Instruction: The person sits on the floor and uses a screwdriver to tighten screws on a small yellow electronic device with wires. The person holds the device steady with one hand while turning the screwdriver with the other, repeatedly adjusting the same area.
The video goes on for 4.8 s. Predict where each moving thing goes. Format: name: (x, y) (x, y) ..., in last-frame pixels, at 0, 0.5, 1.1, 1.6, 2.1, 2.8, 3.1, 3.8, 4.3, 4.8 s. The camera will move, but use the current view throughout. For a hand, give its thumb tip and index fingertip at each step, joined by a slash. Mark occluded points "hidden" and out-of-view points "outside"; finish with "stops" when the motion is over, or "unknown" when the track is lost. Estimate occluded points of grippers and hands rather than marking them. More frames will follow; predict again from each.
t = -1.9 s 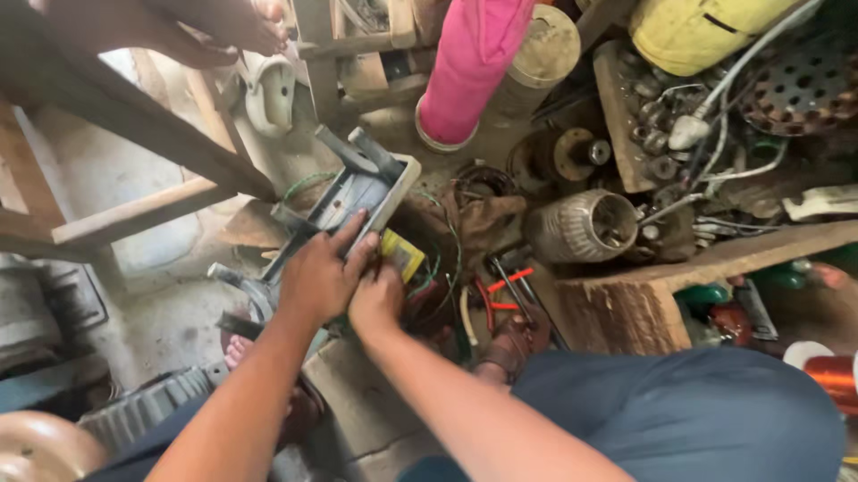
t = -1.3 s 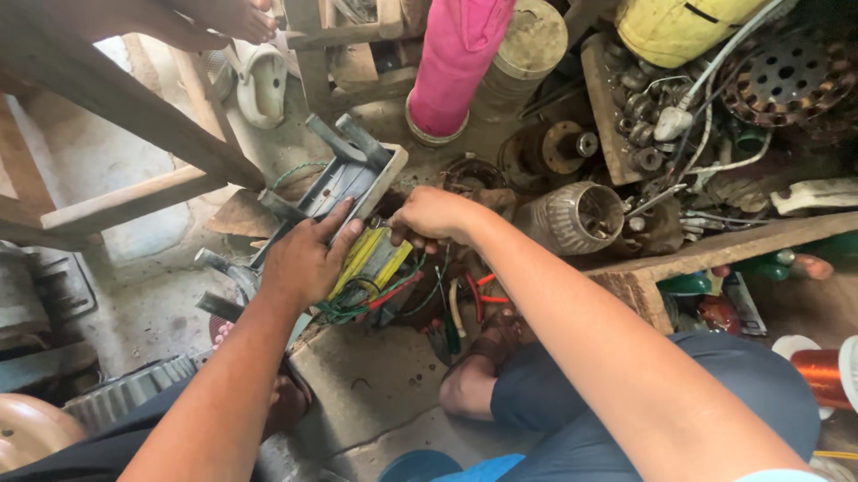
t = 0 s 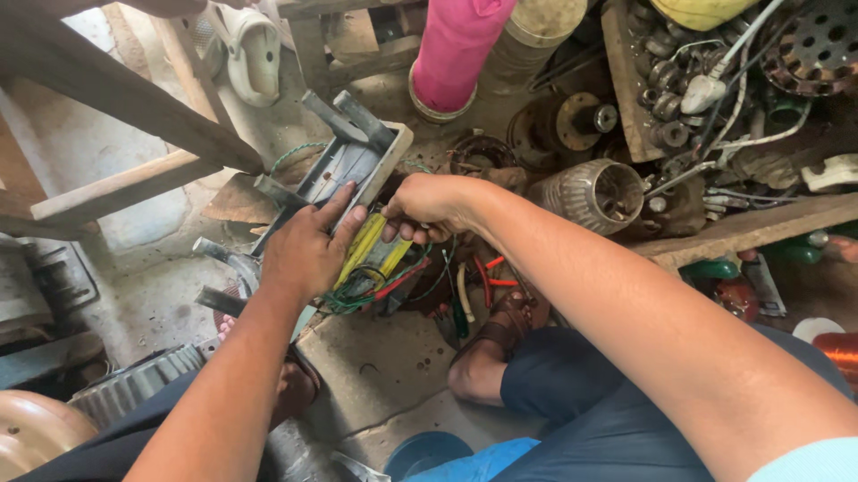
small open-ended spanner: hidden hidden hidden (392, 221) (397, 205) (402, 203) (402, 202) (394, 208) (399, 206) hidden
right hand: (386, 212)/(390, 236) (382, 216)/(387, 236) (354, 225)/(347, 239) (394, 218)/(393, 242) (393, 201)/(399, 225) (397, 199)/(401, 220) (397, 200)/(402, 223) (392, 212)/(393, 235) (396, 204)/(398, 228) (385, 214)/(386, 233)

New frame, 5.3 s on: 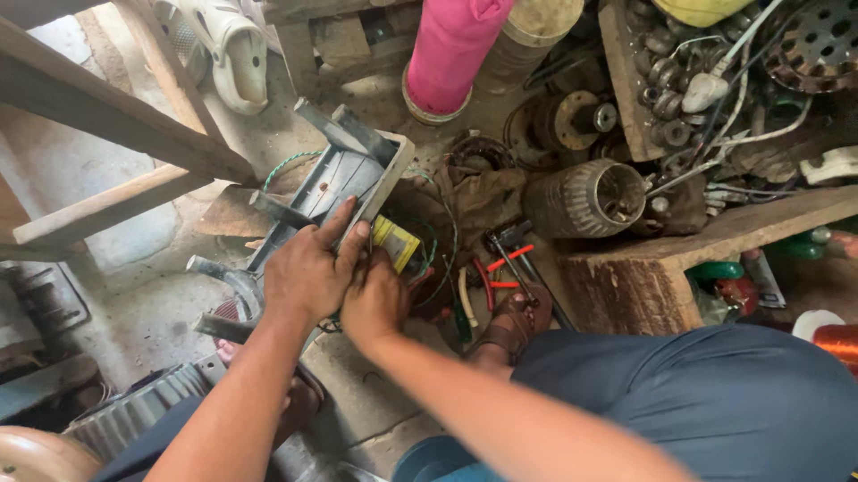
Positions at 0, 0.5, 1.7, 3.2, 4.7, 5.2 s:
yellow transformer on grey legged base: (338, 221) (346, 233) (346, 229) (351, 234) (346, 226) (353, 235)
small open-ended spanner: hidden hidden (398, 228) (407, 217) hidden (419, 213)
right hand: (360, 254)/(363, 259) (397, 268)/(407, 250) (394, 226)/(395, 249) (419, 213)/(415, 220) (361, 259)/(345, 257) (433, 223)/(429, 237)

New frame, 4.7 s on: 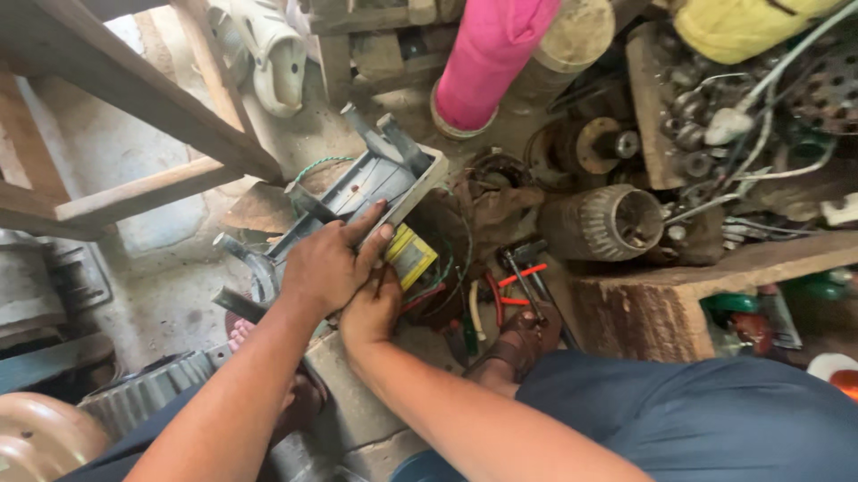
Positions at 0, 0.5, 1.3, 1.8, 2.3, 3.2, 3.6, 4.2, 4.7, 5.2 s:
yellow transformer on grey legged base: (365, 225) (370, 234) (369, 233) (368, 232) (351, 236) (352, 230) (357, 229) (361, 233) (374, 227) (372, 228)
small open-ended spanner: hidden (434, 220) (426, 220) (438, 222) (438, 232) (440, 220) (447, 225) (469, 217) (463, 208) (457, 211)
left hand: (387, 233)/(383, 204) (392, 234)/(383, 206) (396, 232)/(386, 203) (398, 233)/(388, 203) (408, 227)/(356, 199) (409, 254)/(386, 199) (410, 263)/(392, 198) (408, 262)/(390, 194) (371, 203)/(370, 176) (396, 256)/(395, 203)
right hand: (375, 259)/(359, 257) (448, 230)/(442, 244) (436, 218)/(442, 204) (439, 219)/(450, 234) (440, 229)/(447, 244) (450, 220)/(434, 234) (459, 224)/(446, 240) (430, 242)/(442, 219) (431, 226)/(439, 213) (431, 225)/(437, 211)

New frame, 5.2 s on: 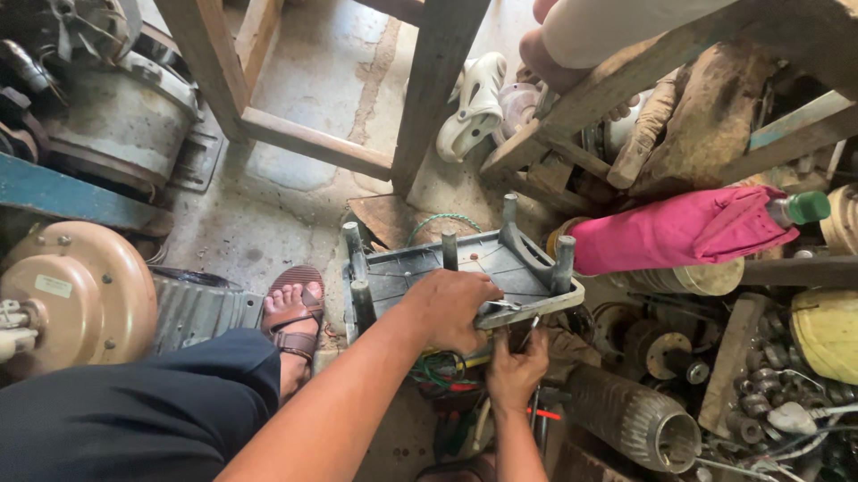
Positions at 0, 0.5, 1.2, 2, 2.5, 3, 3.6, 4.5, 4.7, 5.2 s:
small open-ended spanner: (530, 331) (531, 332) (531, 334) (517, 329) (515, 350) (502, 331) hidden hidden (464, 327) hidden
small silver ring spanner: (501, 305) (487, 303) (486, 302) (480, 304) hidden hidden hidden (470, 299) (464, 296) hidden
left hand: (476, 338)/(499, 295) (480, 305)/(498, 290) (464, 308)/(492, 295) (481, 325)/(493, 291) (458, 322)/(483, 286) (456, 324)/(483, 289) (470, 329)/(485, 291) (499, 318)/(487, 290) (491, 317)/(480, 288) (489, 315)/(479, 285)
right hand: (501, 326)/(512, 318) (505, 325)/(509, 321) (493, 326)/(504, 324) (479, 325)/(491, 320) (497, 351)/(509, 337) (508, 335)/(500, 326) (502, 325)/(494, 324) (472, 328)/(462, 335) (466, 328)/(443, 333) (476, 340)/(482, 332)

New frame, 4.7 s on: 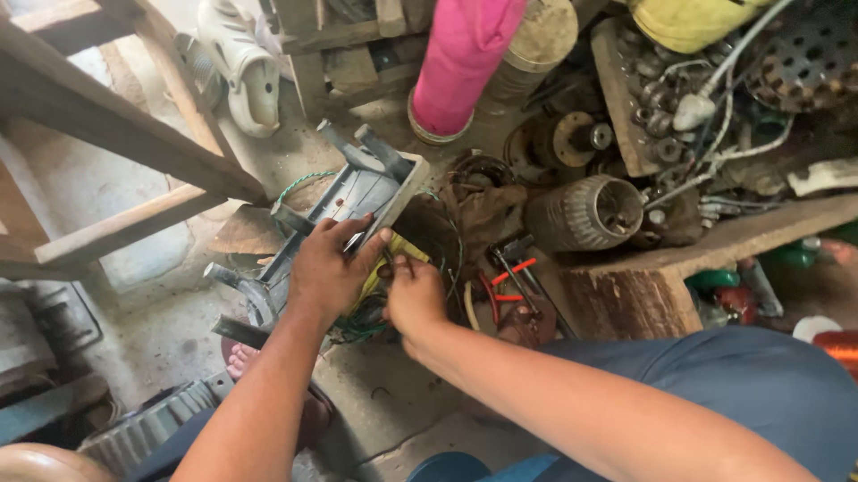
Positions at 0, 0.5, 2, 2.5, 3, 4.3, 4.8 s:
yellow transformer on grey legged base: (343, 230) (348, 243) hidden hidden (326, 264) (335, 267) (336, 269)
small open-ended spanner: (390, 260) hidden hidden hidden (386, 401) stops
right hand: (395, 258)/(381, 277) (392, 268)/(397, 256) (579, 303)/(573, 279) unknown

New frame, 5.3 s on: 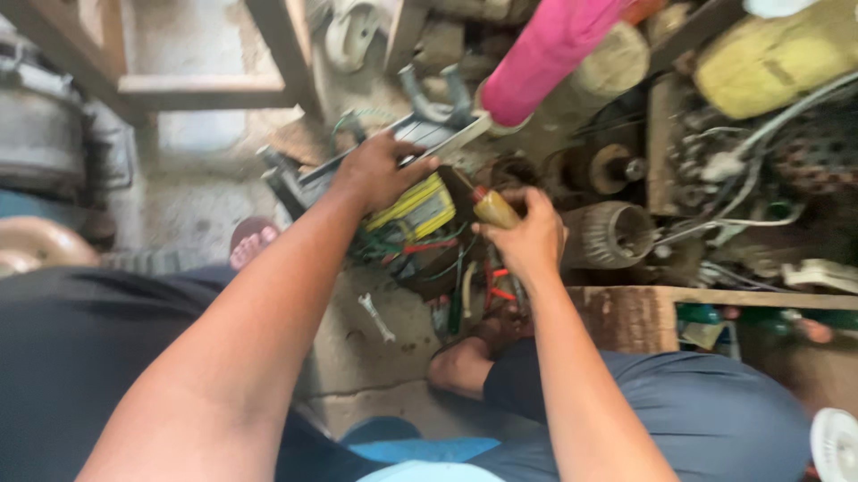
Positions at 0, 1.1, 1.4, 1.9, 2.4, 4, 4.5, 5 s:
yellow transformer on grey legged base: (386, 174) (381, 172) (385, 168) (386, 168) (388, 172) (390, 171) (406, 147) (420, 124)
long metal socket wrench: (519, 280) (519, 280) (507, 266) (521, 224) (491, 216) (478, 185) hidden hidden

